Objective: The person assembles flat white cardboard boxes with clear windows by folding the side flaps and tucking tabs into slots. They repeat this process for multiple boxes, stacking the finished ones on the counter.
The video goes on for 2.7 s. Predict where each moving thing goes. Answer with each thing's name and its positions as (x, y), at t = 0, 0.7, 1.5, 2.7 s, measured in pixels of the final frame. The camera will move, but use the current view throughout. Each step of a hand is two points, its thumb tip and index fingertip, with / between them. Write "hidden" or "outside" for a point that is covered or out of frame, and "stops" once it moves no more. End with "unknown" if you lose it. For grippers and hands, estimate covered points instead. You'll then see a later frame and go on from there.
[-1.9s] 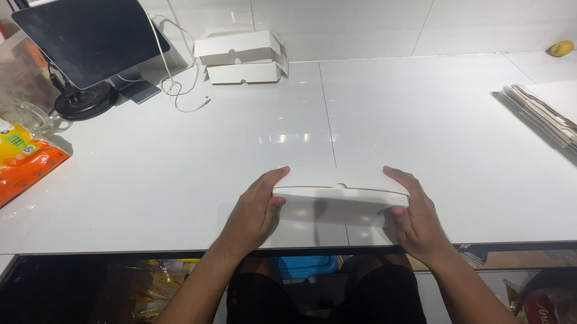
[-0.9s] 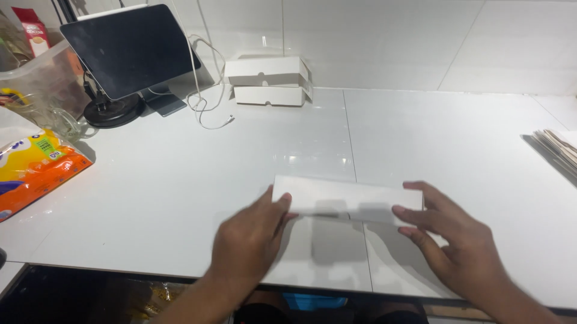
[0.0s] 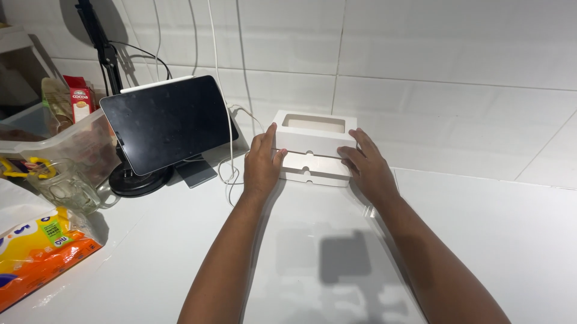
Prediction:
left hand: (283, 150)/(272, 128) (293, 155)/(273, 119) (291, 157)/(272, 123) (295, 155)/(273, 118)
right hand: (343, 161)/(341, 151) (340, 156)/(340, 130) (341, 159)/(382, 135) (347, 150)/(352, 130)

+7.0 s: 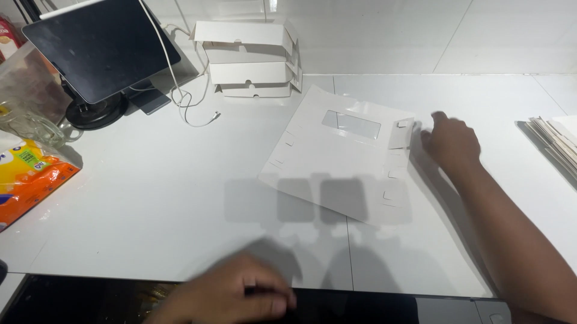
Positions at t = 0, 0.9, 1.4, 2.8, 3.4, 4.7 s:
white cardboard box with window: (341, 153) (341, 139) (342, 139) (333, 150) (330, 144) (324, 147)
left hand: (284, 307)/(293, 303) (301, 171)/(290, 144) (320, 194)/(318, 178) (296, 171)/(294, 167) (378, 179)/(373, 157) (374, 176)/(374, 169)
right hand: (426, 130)/(436, 117) (398, 181)/(413, 145) (379, 191)/(378, 175) (396, 174)/(398, 173) (370, 171)/(385, 171) (380, 174)/(383, 165)

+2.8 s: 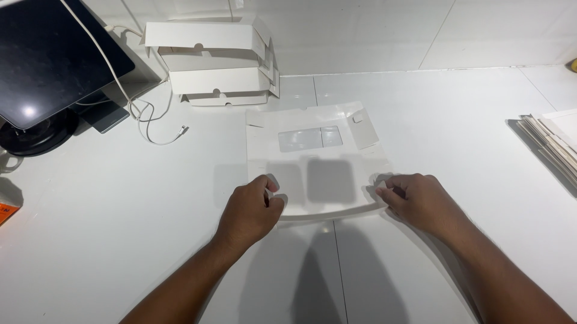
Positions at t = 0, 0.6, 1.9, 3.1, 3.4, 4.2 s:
white cardboard box with window: (316, 164) (311, 159) (306, 161) stops
left hand: (274, 200)/(272, 193) (367, 207)/(360, 179) (363, 201)/(362, 191) (363, 205)/(364, 183) (362, 204)/(360, 182) (360, 203)/(357, 183)
right hand: (386, 194)/(388, 190) (358, 194)/(374, 191) (369, 197)/(371, 182) (366, 199)/(372, 184) (366, 196)/(375, 181) (361, 195)/(368, 181)

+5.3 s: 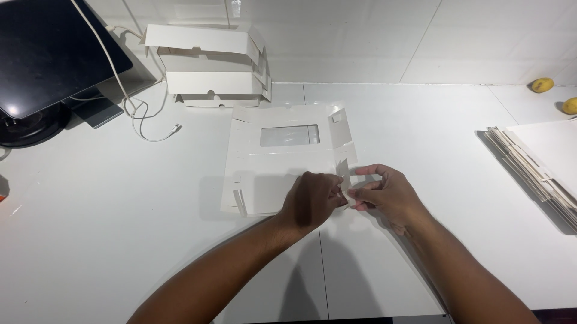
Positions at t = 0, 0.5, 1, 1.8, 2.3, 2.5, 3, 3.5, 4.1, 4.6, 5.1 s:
white cardboard box with window: (290, 161) (296, 160) (316, 165) (251, 183) (249, 179) (251, 179) (246, 182) (246, 184) (249, 182) stops
left hand: (340, 203)/(340, 182) (337, 185)/(337, 156) (296, 232)/(315, 197) (317, 202)/(317, 186) (311, 195)/(309, 195) (313, 197)/(311, 200) (312, 198)/(304, 210) (311, 198)/(300, 214) (313, 202)/(317, 201) (310, 198)/(312, 194) (307, 214)/(319, 196)
right hand: (353, 195)/(358, 176) (347, 187)/(359, 171) (384, 177)/(395, 162) (329, 208)/(320, 188) (318, 209)/(318, 205) (320, 208)/(327, 217) (316, 205)/(321, 209) (310, 204)/(316, 205) (316, 205)/(318, 208) (317, 202)/(313, 201) (321, 201)/(325, 204)

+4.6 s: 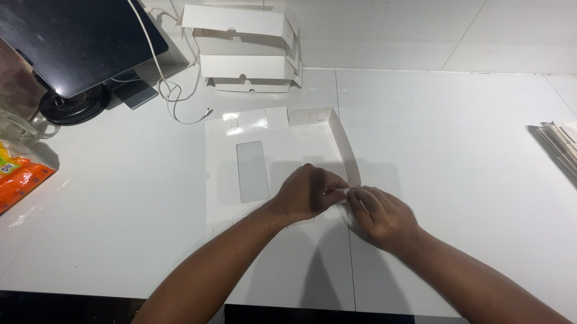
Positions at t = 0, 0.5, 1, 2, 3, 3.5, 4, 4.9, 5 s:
white cardboard box with window: (279, 168) (282, 168) (286, 163) (278, 171) (350, 161) (349, 164) (354, 166) (360, 157) (360, 156)
left hand: (343, 191)/(344, 186) (340, 207)/(352, 189) (337, 199)/(350, 183) (342, 201)/(346, 194) (322, 186)/(290, 161) (337, 172)/(319, 170) (319, 172)/(310, 145) (317, 155)/(306, 158) (315, 155)/(306, 161)
right hand: (351, 195)/(347, 194) (356, 194)/(359, 198) (355, 192)/(356, 192) (352, 195)/(362, 195) (404, 154)/(403, 155) (386, 157)/(386, 170) (407, 148)/(395, 147) (402, 167)/(398, 161) (403, 167)/(402, 161)

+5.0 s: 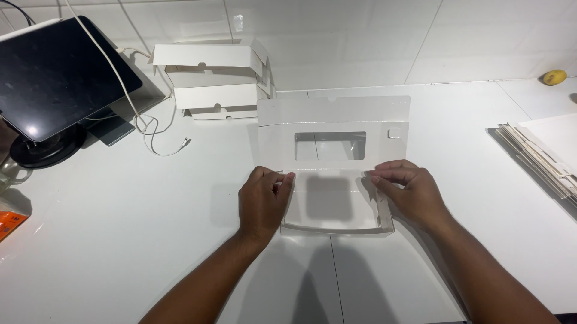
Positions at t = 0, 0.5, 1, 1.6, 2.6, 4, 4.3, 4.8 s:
white cardboard box with window: (333, 173) (331, 170) (334, 167) (335, 166) (330, 179) (329, 187) stops
left hand: (290, 176)/(282, 182) (285, 179)/(284, 184) (284, 177)/(272, 166) (283, 182)/(280, 171) (268, 166)/(275, 167) (284, 229)/(292, 165) (286, 223)/(293, 166) (297, 222)/(299, 168)
right hand: (374, 179)/(372, 173) (372, 179)/(373, 175) (380, 179)/(394, 165) (387, 172)/(386, 168) (380, 175)/(380, 162) (367, 217)/(365, 157) (369, 216)/(366, 162) (359, 223)/(360, 159)

